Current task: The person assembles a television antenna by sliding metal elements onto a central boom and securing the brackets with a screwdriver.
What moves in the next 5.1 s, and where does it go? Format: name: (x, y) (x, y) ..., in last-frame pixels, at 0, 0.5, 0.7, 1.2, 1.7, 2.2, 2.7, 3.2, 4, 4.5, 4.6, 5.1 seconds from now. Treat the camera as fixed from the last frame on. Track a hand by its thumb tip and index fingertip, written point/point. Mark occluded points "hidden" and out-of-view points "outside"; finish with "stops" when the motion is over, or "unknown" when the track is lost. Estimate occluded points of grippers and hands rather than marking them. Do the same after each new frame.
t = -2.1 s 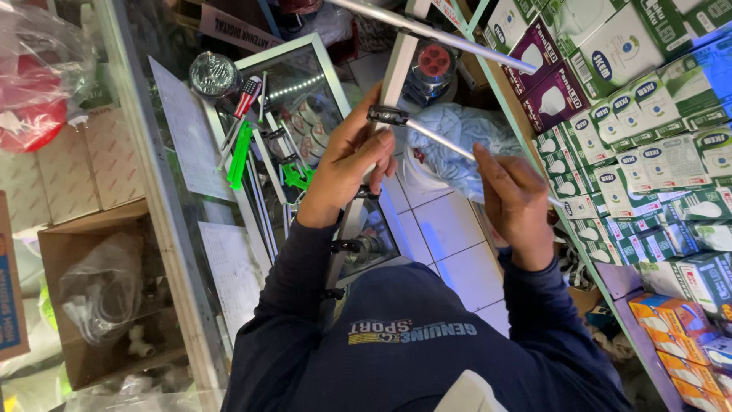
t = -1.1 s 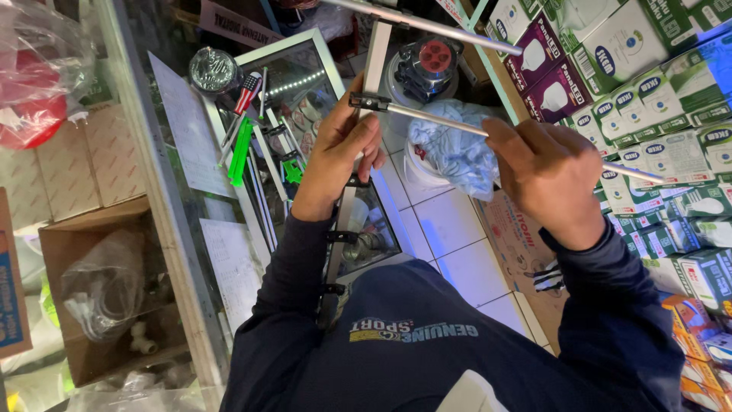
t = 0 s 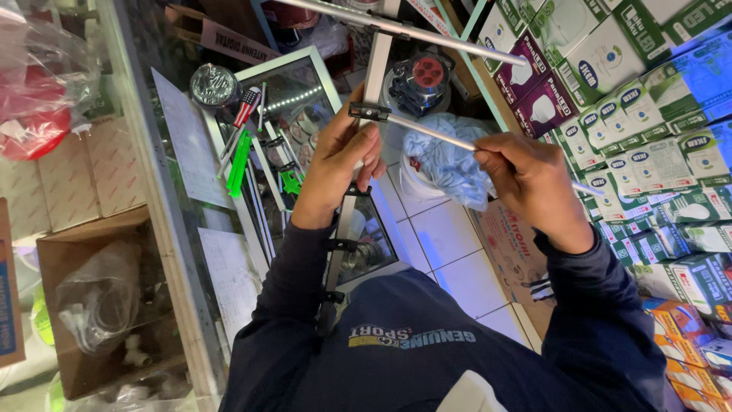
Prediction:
thin aluminum antenna rod: (495, 154) (493, 158) (503, 155) (478, 163) (504, 153) (501, 142) (488, 152) (496, 156) (493, 160) (489, 161) (485, 162) (478, 164)
left hand: (373, 128)/(372, 79) (382, 130)/(388, 81) (380, 131)/(382, 80) (374, 125)/(376, 78) (368, 128)/(373, 80) (376, 130)/(381, 82) (374, 129)/(377, 78) (375, 129)/(374, 77) (384, 131)/(384, 78) stops
right hand: (477, 157)/(480, 145) (481, 157)/(478, 142) (492, 159)/(478, 140) (466, 162)/(461, 144) (487, 153)/(485, 136) (483, 145)/(477, 128) (474, 152)/(469, 138) (476, 156)/(473, 141) (465, 155)/(471, 149) (466, 154)/(467, 159) (464, 154)/(462, 165) (456, 154)/(454, 150)

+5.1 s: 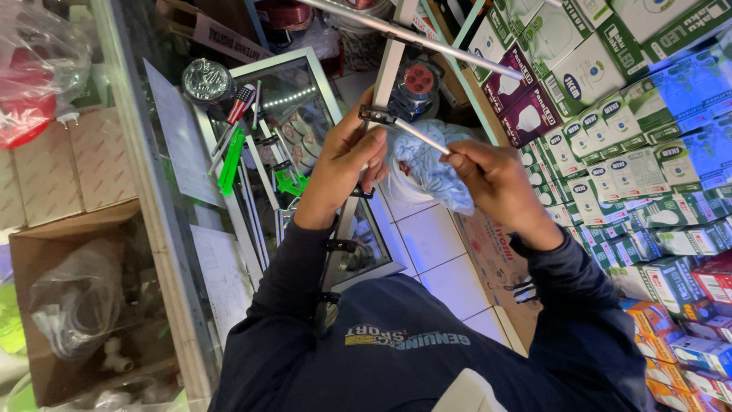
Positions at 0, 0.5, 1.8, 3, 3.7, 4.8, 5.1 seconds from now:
thin aluminum antenna rod: (471, 167) (475, 164) (487, 154) (492, 152) (476, 146) (466, 135) (463, 135)
left hand: (383, 133)/(385, 84) (383, 133)/(384, 86) (386, 135)/(391, 91) (397, 99)/(412, 108) (391, 98)/(401, 118) (399, 102)/(404, 116) (399, 104)/(405, 117)
right hand: (450, 157)/(448, 153) (449, 156)/(446, 167) (450, 147)/(457, 141) (448, 143)/(456, 137) (439, 138)/(449, 133) (435, 131)/(444, 128) (435, 130)/(444, 128)

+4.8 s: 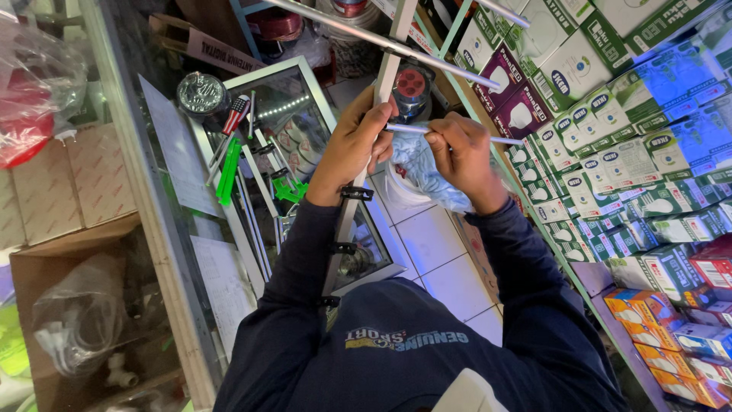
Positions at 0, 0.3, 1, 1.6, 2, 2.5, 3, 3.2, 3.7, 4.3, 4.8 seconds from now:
antenna boom with black brackets: (371, 143) (372, 143) (375, 141) (382, 143) (396, 141) (392, 140) (391, 139) (390, 138) (393, 141) (404, 148) (407, 154)
thin aluminum antenna rod: (454, 134) (451, 134) (481, 146) (500, 169) (494, 168) (507, 170) (495, 168) (505, 166) (502, 163) (493, 165) (500, 173)
left hand: (387, 104)/(393, 118) (388, 106)/(394, 118) (385, 96)/(400, 117) (397, 97)/(408, 116) (414, 97)/(423, 118) (389, 89)/(421, 116) (389, 87)/(418, 116) (387, 85)/(417, 115) (393, 91)/(417, 118) (399, 102)/(444, 115) (405, 109)/(449, 136)
right hand: (424, 132)/(432, 128) (424, 130)/(432, 128) (458, 142)/(457, 135) (459, 158)/(461, 146) (463, 158)/(468, 149) (486, 168)/(489, 157) (475, 167)/(479, 156) (480, 165)/(486, 154) (478, 163)/(483, 155) (472, 164)/(477, 158) (481, 176)/(477, 161)

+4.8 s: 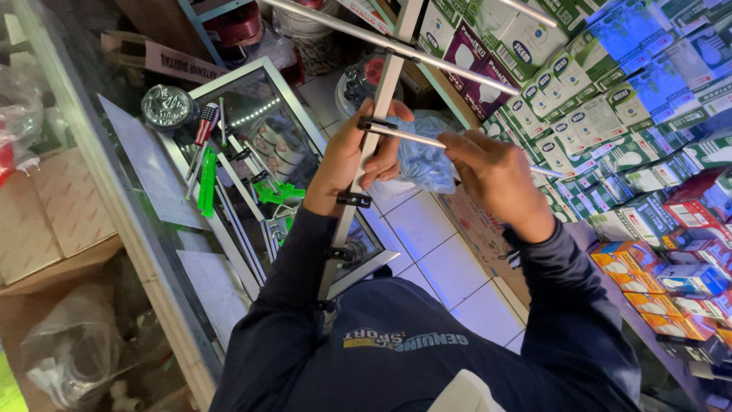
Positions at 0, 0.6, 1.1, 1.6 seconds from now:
left hand: (360, 99)/(410, 121) (356, 97)/(402, 121) (358, 102)/(411, 123) (351, 102)/(418, 106)

